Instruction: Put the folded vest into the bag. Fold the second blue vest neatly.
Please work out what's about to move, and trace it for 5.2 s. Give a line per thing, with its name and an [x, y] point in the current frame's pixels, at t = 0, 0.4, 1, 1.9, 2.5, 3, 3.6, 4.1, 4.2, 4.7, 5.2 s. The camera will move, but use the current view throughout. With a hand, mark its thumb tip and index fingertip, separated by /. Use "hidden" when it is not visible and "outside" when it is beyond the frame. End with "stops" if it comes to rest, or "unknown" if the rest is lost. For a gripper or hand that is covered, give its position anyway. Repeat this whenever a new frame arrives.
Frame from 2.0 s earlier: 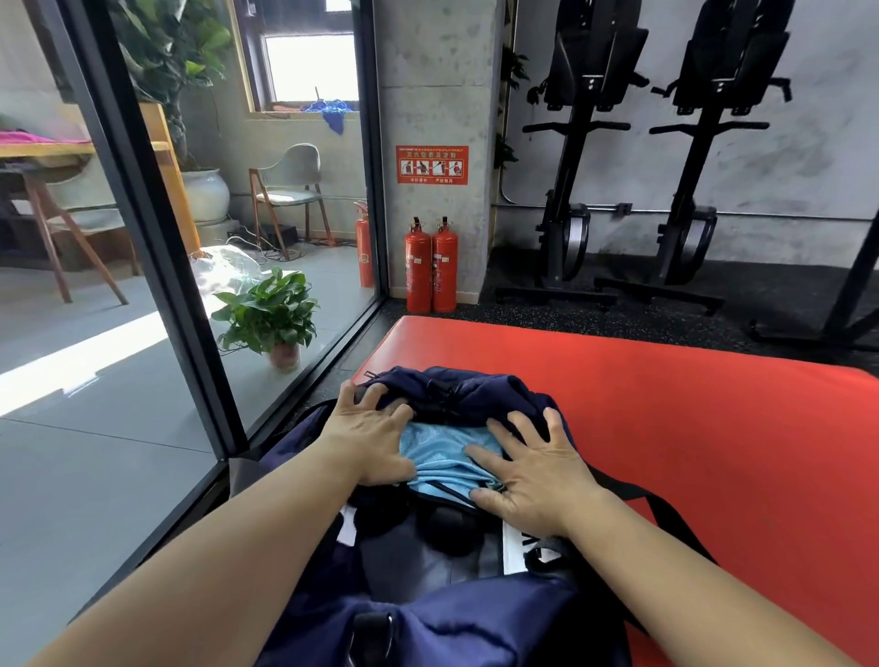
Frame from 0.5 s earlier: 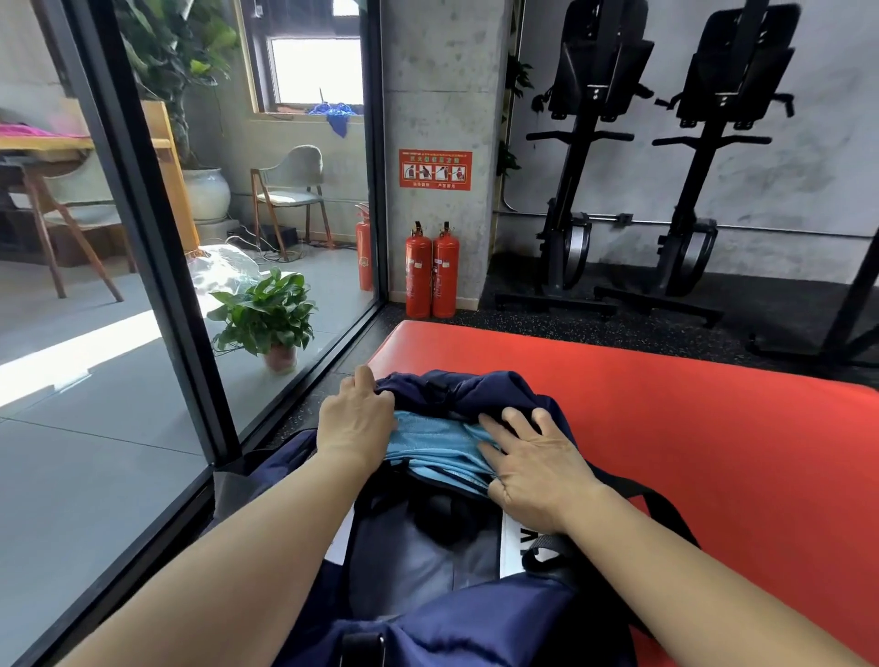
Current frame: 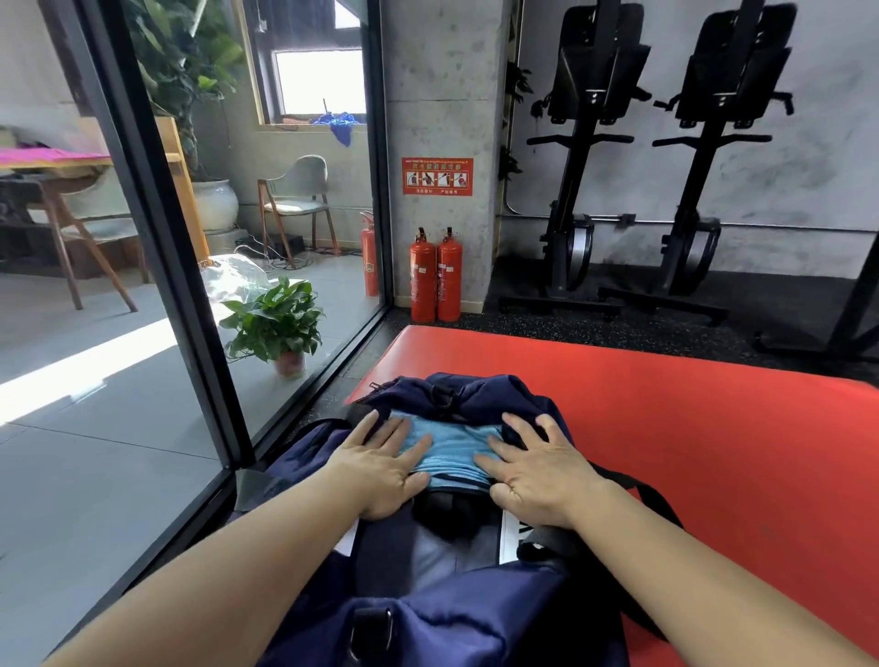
left hand: [426, 471]/[429, 430] [418, 445]/[421, 391] outside unknown
right hand: [489, 478]/[473, 449] [616, 473]/[577, 434] outside unknown

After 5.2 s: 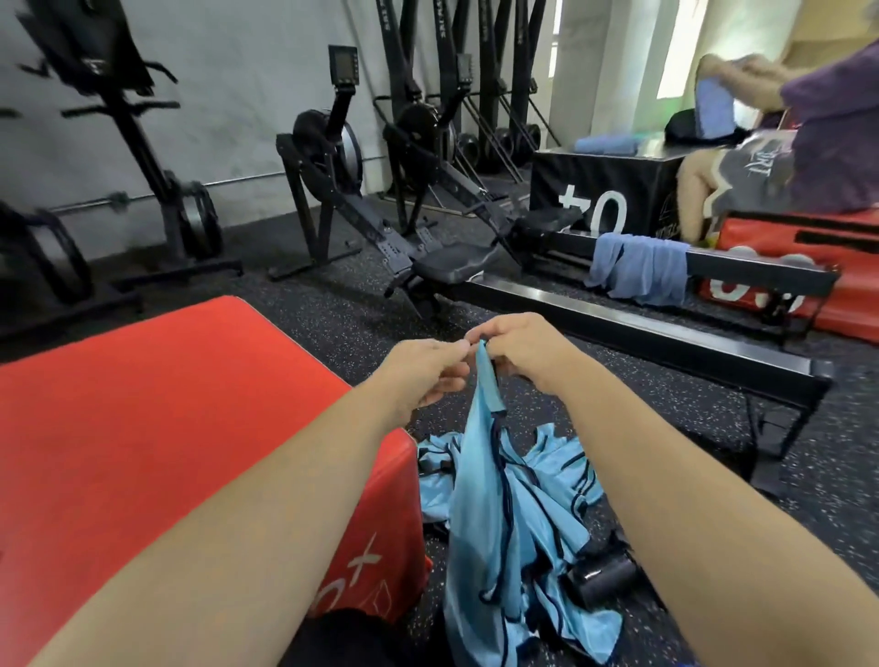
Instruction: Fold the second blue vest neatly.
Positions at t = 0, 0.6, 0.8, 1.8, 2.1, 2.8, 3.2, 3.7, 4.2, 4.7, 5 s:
light blue vest with black trim: [478, 502] [468, 507] [461, 505] [455, 430] [434, 425] [398, 444] [404, 434] [426, 446] [445, 478] [471, 422] [467, 370]
left hand: [470, 339]/[471, 358] [444, 341]/[447, 355] [469, 333]/[471, 345] [444, 411]/[435, 418] [405, 362]/[381, 383] [349, 369]/[335, 373] [329, 377]/[275, 360] [311, 349]/[279, 356] [332, 338]/[336, 321] [391, 285]/[389, 289] [376, 239]/[370, 236]
right hand: [486, 359]/[467, 348] [466, 342]/[467, 339] [474, 352]/[459, 331] [445, 224]/[444, 244] [460, 248]/[472, 265] [445, 346]/[448, 336] [465, 342]/[465, 331] [468, 315]/[492, 319] [517, 296]/[518, 296] [550, 260]/[551, 267] [533, 221]/[535, 238]

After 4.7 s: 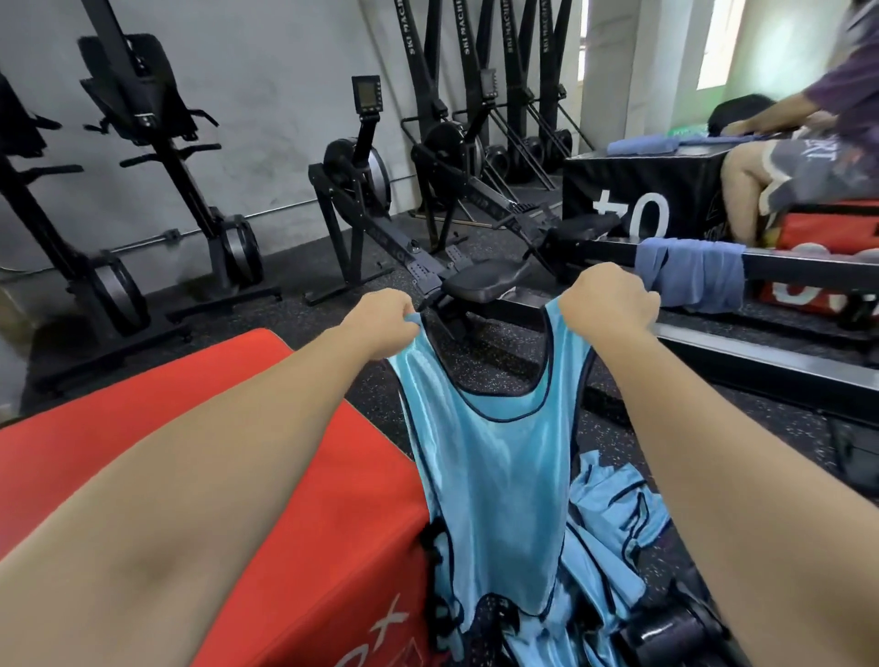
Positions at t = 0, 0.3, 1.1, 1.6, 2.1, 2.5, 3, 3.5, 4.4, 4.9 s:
light blue vest with black trim: [497, 474] [497, 424] [281, 414] [300, 448] [276, 463] [285, 458] [251, 486] [223, 510] [239, 505] [239, 505]
left hand: [406, 326]/[404, 329] [391, 275]/[385, 272] [115, 443]/[126, 432] [70, 513]/[93, 510] [31, 526]/[53, 514] [189, 500]/[203, 469] [141, 614]/[169, 524] outside/[110, 567] outside outside
right hand: [579, 291]/[582, 298] [558, 248]/[560, 268] [262, 418]/[280, 429] [152, 575]/[149, 586] [86, 636]/[92, 637] [162, 565]/[172, 581] [172, 593]/[225, 521] [208, 562]/[242, 510] outside outside

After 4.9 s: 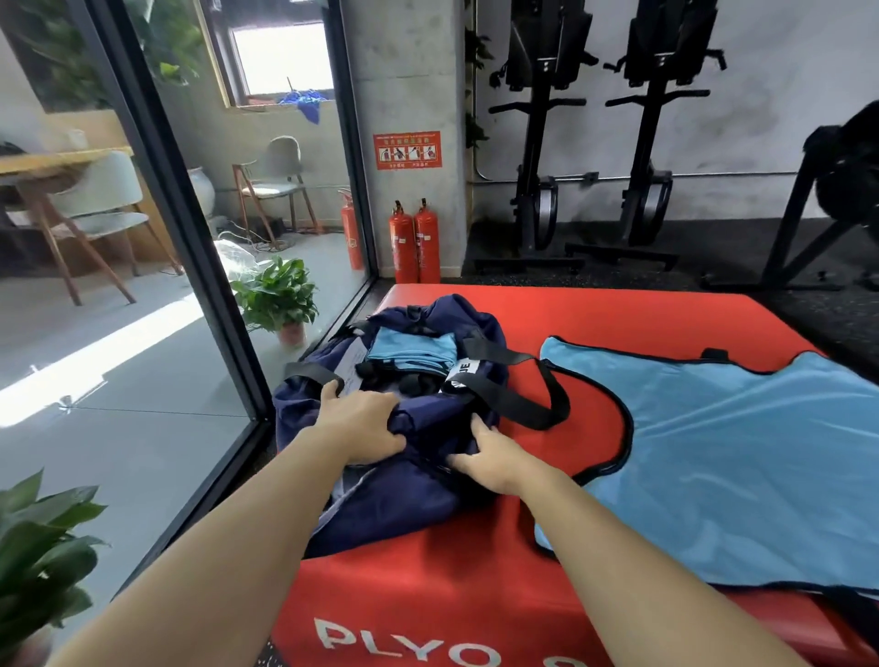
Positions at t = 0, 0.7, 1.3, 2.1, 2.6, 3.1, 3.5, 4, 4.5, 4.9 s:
navy duffel bag: [391, 419] [373, 411] [344, 377] stops
light blue vest with black trim: [735, 461] [735, 461] [735, 461] [734, 464] [748, 468] [717, 468] [732, 474] [751, 482] [722, 470] [717, 449]
left hand: [398, 434]/[385, 424] [406, 425]/[407, 401] [499, 428]/[508, 402] [632, 426]/[640, 396] [692, 406]/[663, 382] [666, 426]/[641, 383] [724, 507]/[676, 444] [743, 477]/[685, 432] [646, 363]/[633, 357] [640, 364]/[635, 359]
right hand: [443, 459]/[473, 411] [458, 442]/[479, 399] [596, 457]/[599, 456] [741, 492]/[781, 459] [750, 509]/[797, 479] [791, 484]/[840, 462] outside outside [858, 379]/[852, 372] [832, 396]/[844, 388]

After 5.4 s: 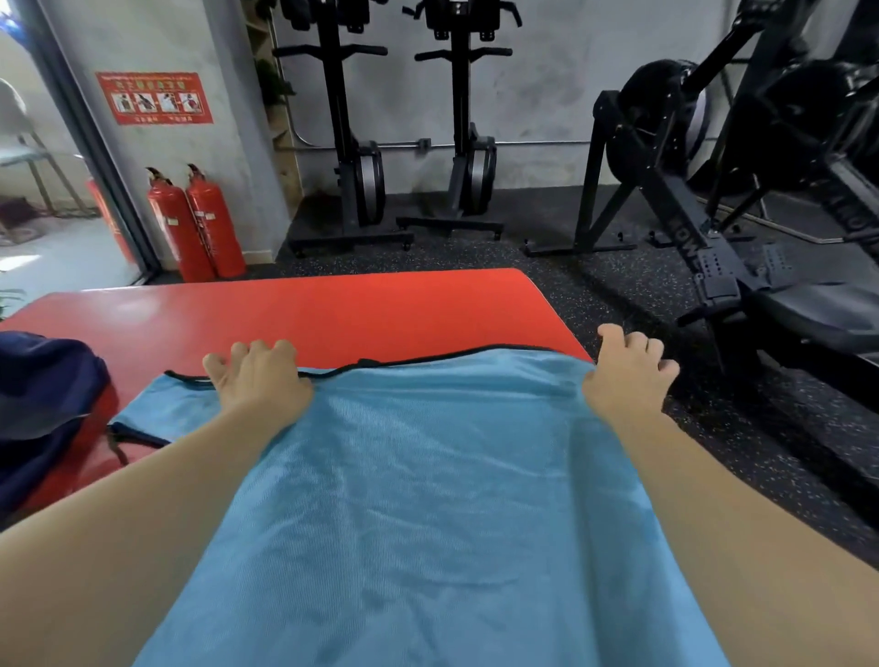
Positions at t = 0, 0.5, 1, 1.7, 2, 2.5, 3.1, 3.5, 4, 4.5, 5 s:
light blue vest with black trim: [419, 495] [433, 507] [407, 541] [402, 600] [400, 648] [406, 661] outside outside outside outside outside
left hand: [298, 379]/[292, 356] [395, 417]/[369, 371] [324, 450]/[288, 396] outside/[329, 555] outside/[320, 618] outside outside outside outside outside outside/[279, 651]
right hand: [599, 376]/[605, 337] [524, 395]/[540, 365] [535, 469]/[566, 411] [643, 644]/[700, 588] outside/[698, 624] outside outside outside outside/[514, 645] outside outside/[617, 568]

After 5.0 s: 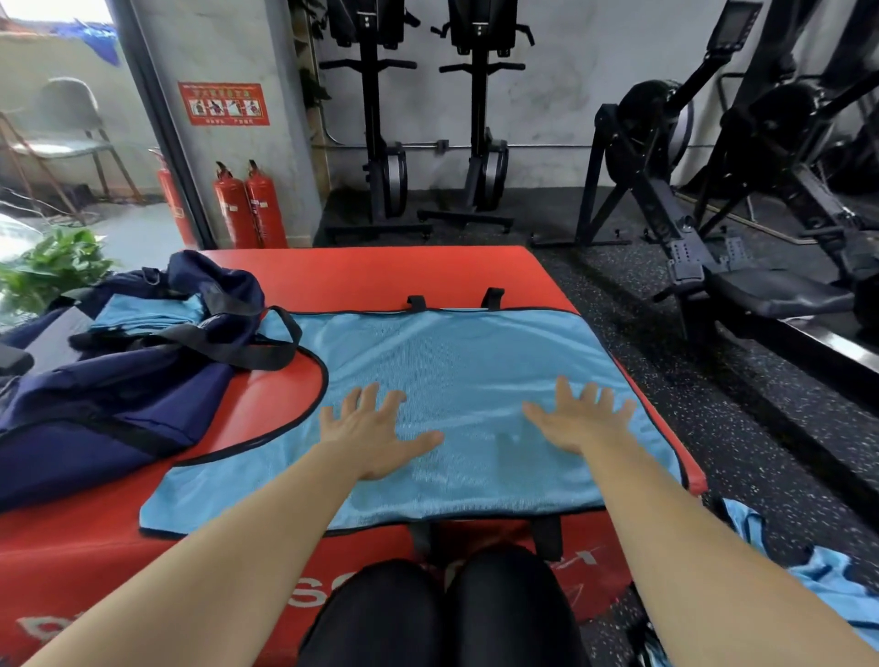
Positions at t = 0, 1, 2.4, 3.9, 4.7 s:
light blue vest with black trim: [446, 410] [446, 383] [459, 440] [461, 422] [463, 394]
left hand: [441, 434]/[404, 392] [376, 313]/[378, 317] [365, 381]/[352, 385] [360, 371]/[360, 366] [340, 418]/[351, 415]
right hand: [526, 403]/[564, 373] [535, 318]/[533, 315] [612, 383]/[607, 383] [577, 363]/[568, 365] [603, 419]/[594, 413]

